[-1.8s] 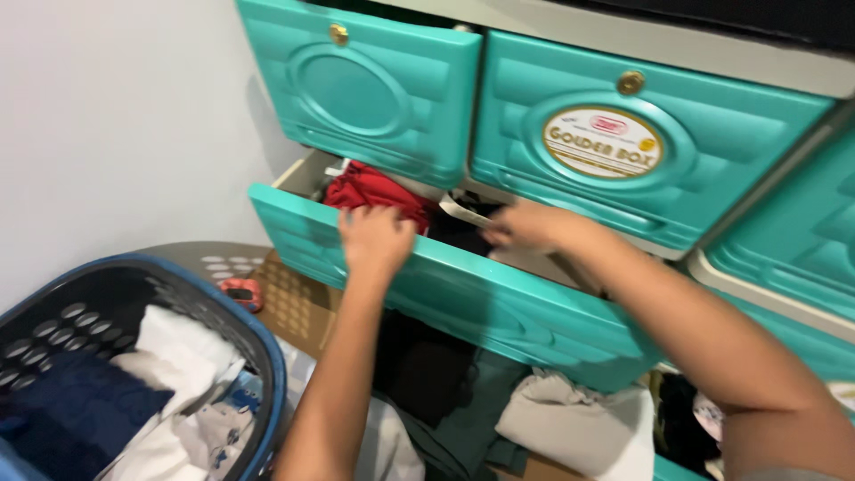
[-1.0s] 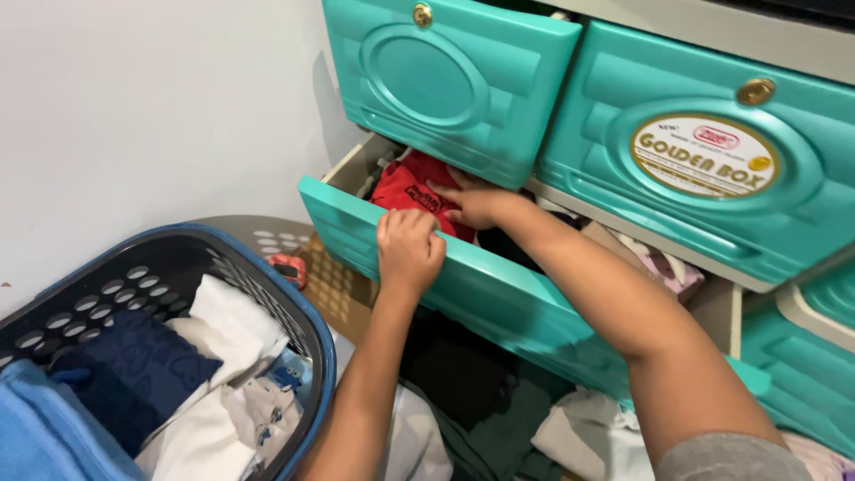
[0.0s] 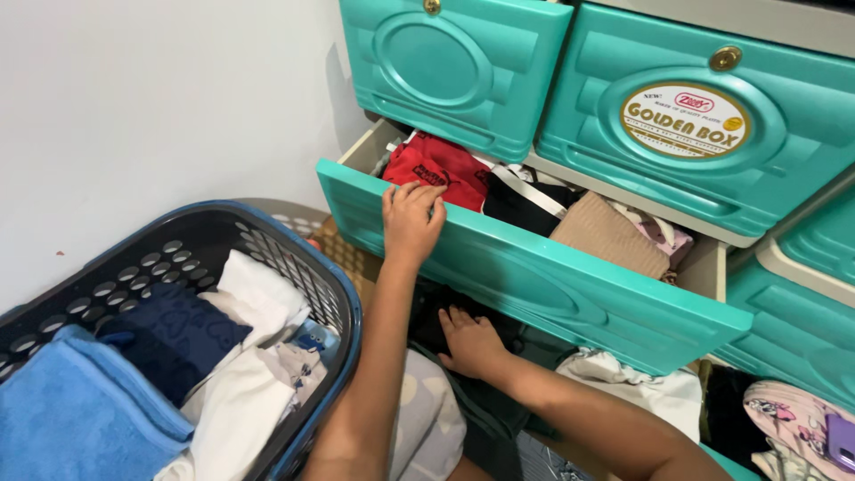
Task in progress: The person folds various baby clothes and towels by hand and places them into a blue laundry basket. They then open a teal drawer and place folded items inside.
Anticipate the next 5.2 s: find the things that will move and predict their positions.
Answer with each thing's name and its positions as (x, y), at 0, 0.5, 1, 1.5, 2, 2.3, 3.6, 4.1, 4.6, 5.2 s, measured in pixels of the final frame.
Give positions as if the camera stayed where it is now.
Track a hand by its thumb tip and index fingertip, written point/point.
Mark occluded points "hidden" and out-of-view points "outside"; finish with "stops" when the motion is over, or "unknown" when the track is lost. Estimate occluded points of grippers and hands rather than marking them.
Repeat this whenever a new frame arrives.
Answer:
black garment with straps: (461, 325) (453, 321) (463, 320) (625, 150) (521, 205) (513, 192) (541, 203) stops
folded dark green shorts: (488, 401) (488, 401) (488, 401) (488, 401) (488, 401) (488, 401) (488, 401) (483, 371) (458, 98) (578, 196)
left hand: (441, 199)/(443, 187) (441, 199)/(444, 188) (437, 200)/(441, 190) (435, 201)/(439, 193) (433, 199)/(438, 192) (434, 199)/(438, 192) (471, 235)/(444, 188) (467, 239)/(441, 199) (387, 184)/(426, 170) (398, 209)/(440, 197)
right hand: (443, 357)/(445, 310) (438, 334)/(442, 306) (470, 296)/(464, 289) (652, 175)/(647, 138) (493, 201)/(484, 182) (514, 228)/(478, 191) (410, 305)/(391, 288) (486, 340)/(470, 321) (581, 52)/(572, 24) (692, 184)/(691, 152)

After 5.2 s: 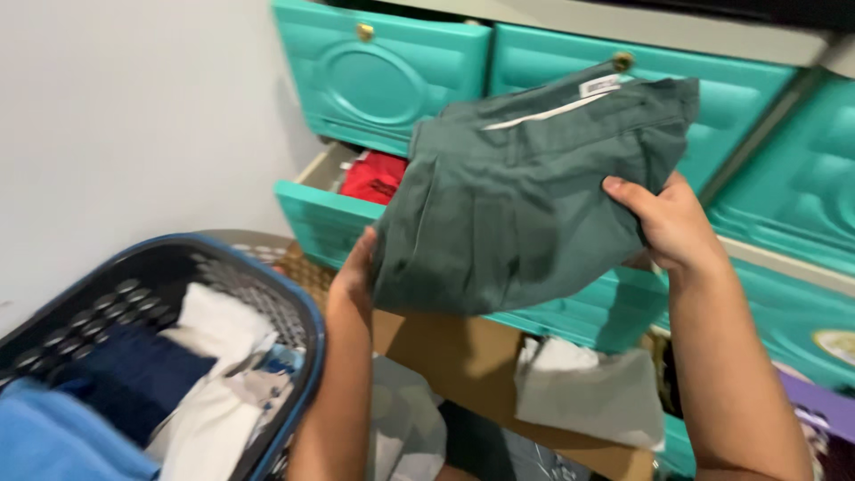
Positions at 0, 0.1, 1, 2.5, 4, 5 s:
wide teal drawer: (461, 274) (461, 274) (461, 274) (491, 208) (486, 239) (486, 239)
folded dark green shorts: (521, 200) (556, 222) (569, 391) (574, 327) (574, 327) (430, 327)
left hand: (366, 226)/(404, 214) (434, 250)/(442, 221) (498, 356)/(465, 313) (472, 207)/(415, 170) (468, 285)/(447, 269) (435, 290)/(411, 256)
right hand: (611, 183)/(610, 157) (647, 216)/(638, 184) (643, 379)/(685, 396) (508, 182)/(497, 161) (518, 217)/(527, 178) (526, 309)/(532, 284)

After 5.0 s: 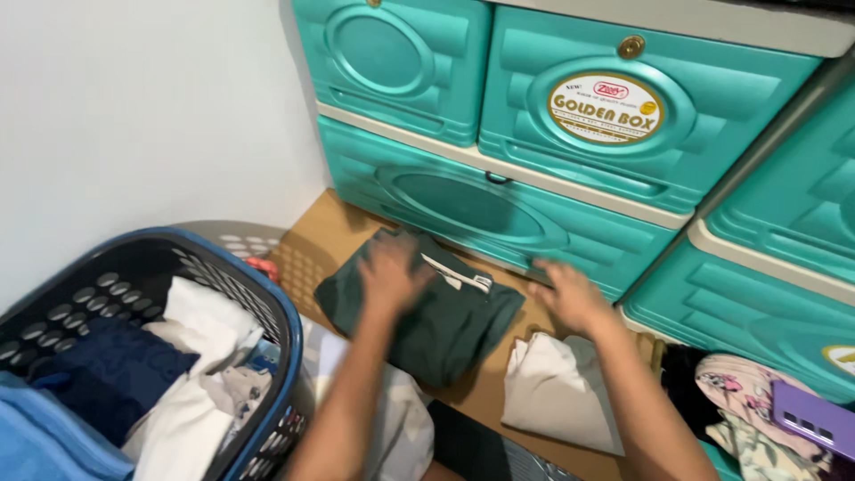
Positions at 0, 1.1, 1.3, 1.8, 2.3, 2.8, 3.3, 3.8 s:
folded dark green shorts: (425, 307) (444, 317) stops
folded beige garment: (561, 390) (431, 287) (424, 305) stops
left hand: (433, 268)/(410, 232) (358, 283)/(343, 274) (413, 315)/(390, 286) (383, 326)/(359, 296) (396, 336)/(376, 306) (397, 378)/(379, 340) outside outside
right hand: (529, 291)/(538, 263) (423, 241)/(433, 224) (393, 268)/(392, 231) (384, 298)/(379, 273) (390, 308)/(385, 282) (392, 325)/(394, 290) (341, 271)/(331, 272) (118, 298)/(99, 298)

